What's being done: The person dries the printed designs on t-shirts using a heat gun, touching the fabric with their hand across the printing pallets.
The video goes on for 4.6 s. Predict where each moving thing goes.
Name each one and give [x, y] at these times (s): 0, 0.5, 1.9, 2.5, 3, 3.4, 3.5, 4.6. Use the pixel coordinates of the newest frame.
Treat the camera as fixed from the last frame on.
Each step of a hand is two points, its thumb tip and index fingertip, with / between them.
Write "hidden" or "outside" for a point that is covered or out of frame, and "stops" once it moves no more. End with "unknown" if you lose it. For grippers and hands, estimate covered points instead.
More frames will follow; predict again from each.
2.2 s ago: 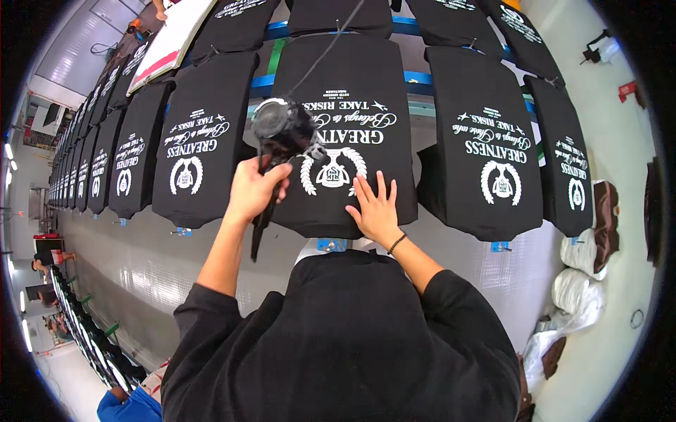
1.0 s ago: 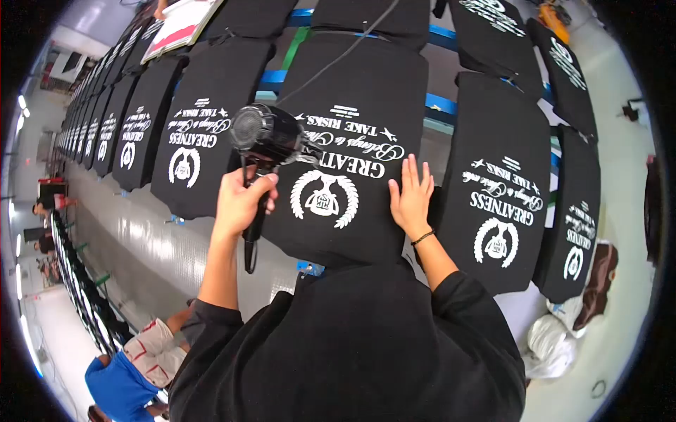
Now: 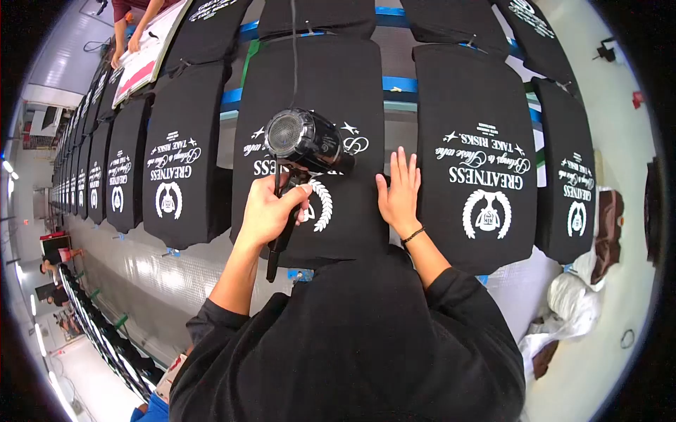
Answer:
black corded heat gun (hair dryer): [303, 142] [262, 125] [251, 82] [244, 85] [206, 133] [296, 130] [274, 139] [420, 181]
left hand: [310, 185]/[307, 192] [271, 162]/[269, 169] [262, 116]/[261, 126] [254, 118]/[254, 126] [219, 163]/[221, 172] [301, 173]/[298, 179] [283, 181]/[280, 188] [415, 230]/[408, 229]
right hand: [380, 175]/[395, 153] [368, 167]/[384, 144] [371, 161]/[388, 143] [362, 156]/[380, 135] [338, 153]/[344, 127] [364, 175]/[372, 150] [352, 188]/[360, 161] [488, 221]/[485, 220]

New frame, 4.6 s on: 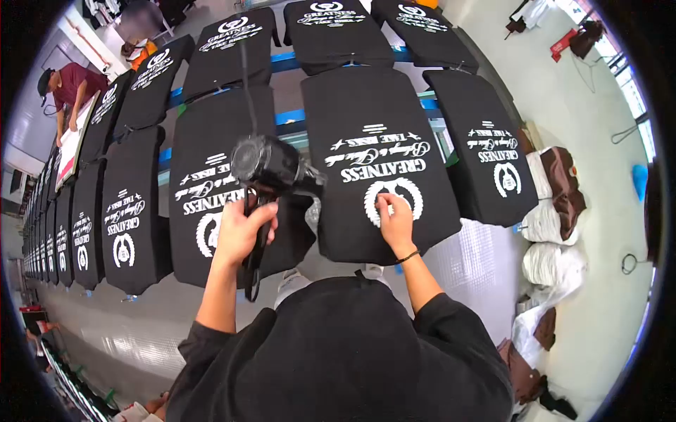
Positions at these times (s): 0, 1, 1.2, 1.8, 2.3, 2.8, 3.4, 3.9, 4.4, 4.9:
black corded heat gun (hair dryer): [267, 167] [386, 101] [422, 97] [384, 100] [395, 85] [424, 100] [334, 127] [421, 118] [448, 115] [362, 123]
left hand: [273, 206]/[273, 208] [392, 129]/[388, 136] [428, 124]/[424, 131] [399, 128]/[397, 137] [405, 110]/[402, 118] [434, 126]/[432, 133] [354, 154]/[351, 161] [433, 145]/[431, 151] [457, 143]/[454, 149] [380, 152]/[378, 160]
right hand: [381, 200]/[381, 201] [440, 182]/[449, 169] [437, 172]/[446, 158] [442, 167]/[434, 170] [442, 167]/[435, 171] [441, 168]/[434, 172] [441, 168]/[438, 160] [442, 169]/[440, 158] [446, 175]/[448, 161] [444, 174]/[437, 174]

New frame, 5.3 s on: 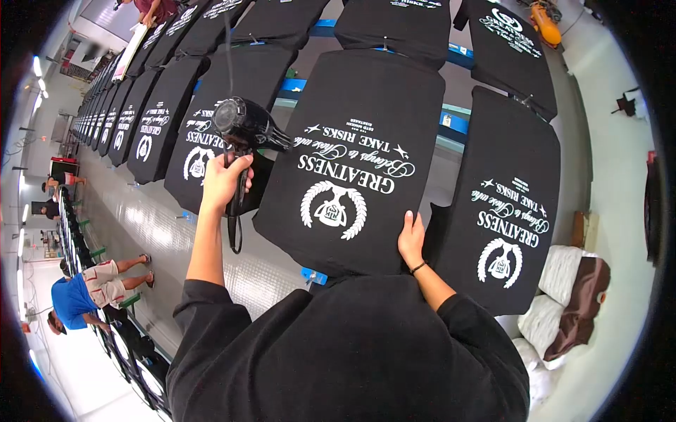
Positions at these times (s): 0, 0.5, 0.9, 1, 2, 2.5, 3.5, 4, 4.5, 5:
black corded heat gun (hair dryer): [244, 124] [289, 155] [362, 164] [352, 162] [245, 221] [309, 199] [307, 194] [255, 215] [306, 170] [288, 101]
left hand: [250, 157]/[251, 164] [294, 193]/[293, 194] [356, 208]/[349, 213] [348, 205]/[343, 209] [250, 255]/[249, 256] [299, 237]/[297, 238] [299, 234]/[294, 237] [257, 251]/[257, 251] [302, 209]/[299, 215] [295, 131]/[292, 141]
right hand: [410, 211]/[409, 208] [407, 215]/[413, 206] [394, 234]/[410, 217] [390, 238]/[406, 219] [388, 256]/[402, 243] [392, 291]/[406, 281] [353, 260]/[372, 241] [338, 256]/[354, 233] [332, 256]/[349, 232] [345, 267]/[358, 245]

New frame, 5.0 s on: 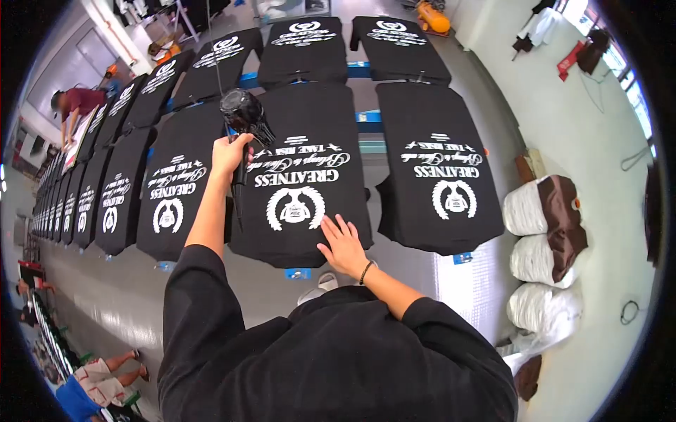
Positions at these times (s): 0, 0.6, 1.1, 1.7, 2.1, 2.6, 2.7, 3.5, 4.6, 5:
black corded heat gun (hair dryer): [243, 114] [459, 113] [462, 102] [465, 101] [440, 106] [489, 113] [495, 114] [441, 121] [504, 128] [490, 131]
left hand: [252, 135]/[250, 143] [464, 140]/[459, 149] [467, 119]/[462, 126] [471, 120]/[470, 130] [449, 126]/[448, 135] [496, 133]/[495, 140] [501, 133]/[500, 140] [452, 144]/[451, 153] [512, 147]/[510, 154] [498, 151]/[497, 159]
right hand: [321, 245]/[325, 223] [479, 178]/[478, 168] [489, 198]/[499, 190] [482, 160]/[485, 152] [483, 160]/[486, 151] [486, 159]/[487, 151] [490, 159]/[492, 151] [489, 186]/[483, 176] [497, 184]/[496, 194] [494, 177]/[491, 165]

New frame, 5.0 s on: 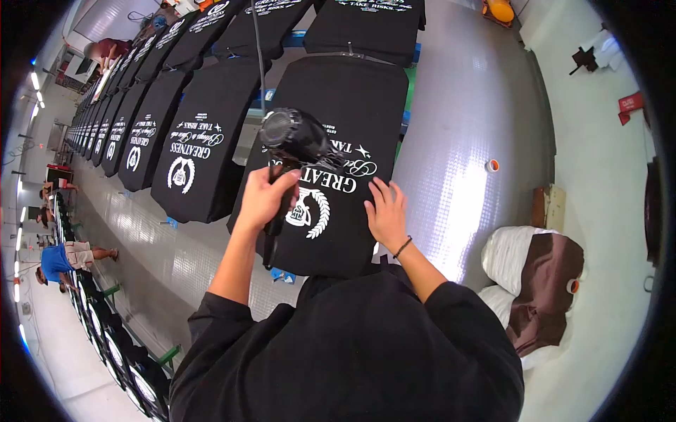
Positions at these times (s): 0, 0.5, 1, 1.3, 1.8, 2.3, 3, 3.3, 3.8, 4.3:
black corded heat gun (hair dryer): [294, 138] [220, 131] [221, 156] [278, 156] [296, 160] [208, 158] [253, 94] [310, 103] [258, 152] [217, 188]
left hand: [297, 171]/[297, 183] [227, 156]/[228, 168] [230, 184]/[231, 193] [280, 190]/[279, 201] [297, 195]/[296, 204] [216, 183]/[217, 194] [257, 122]/[255, 131] [307, 135]/[301, 147] [262, 186]/[260, 195] [226, 219]/[229, 221]
right hand: [367, 203]/[372, 185] [347, 192]/[354, 166] [355, 187]/[362, 162] [368, 188]/[376, 165] [362, 197]/[369, 173] [340, 211]/[346, 184] [326, 210]/[332, 183] [364, 190]/[378, 168] [339, 200]/[345, 172] [336, 202]/[337, 180]

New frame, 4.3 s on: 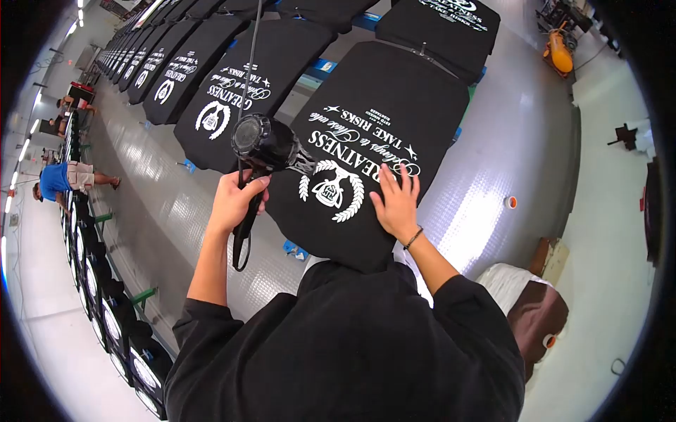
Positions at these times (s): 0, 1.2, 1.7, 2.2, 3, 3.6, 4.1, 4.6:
black corded heat gun (hair dryer): [264, 145] [261, 182] [301, 161] [249, 167] [509, 121] [553, 37] [553, 9] outside
left hand: [266, 180]/[267, 182] [257, 219]/[254, 222] [287, 196]/[282, 202] [243, 205]/[240, 210] [508, 149]/[504, 154] [559, 53]/[557, 56] [561, 21]/[557, 23] outside
right hand: [375, 194]/[382, 172] [344, 231]/[359, 206] [358, 230]/[373, 212] [345, 226]/[359, 206] unknown

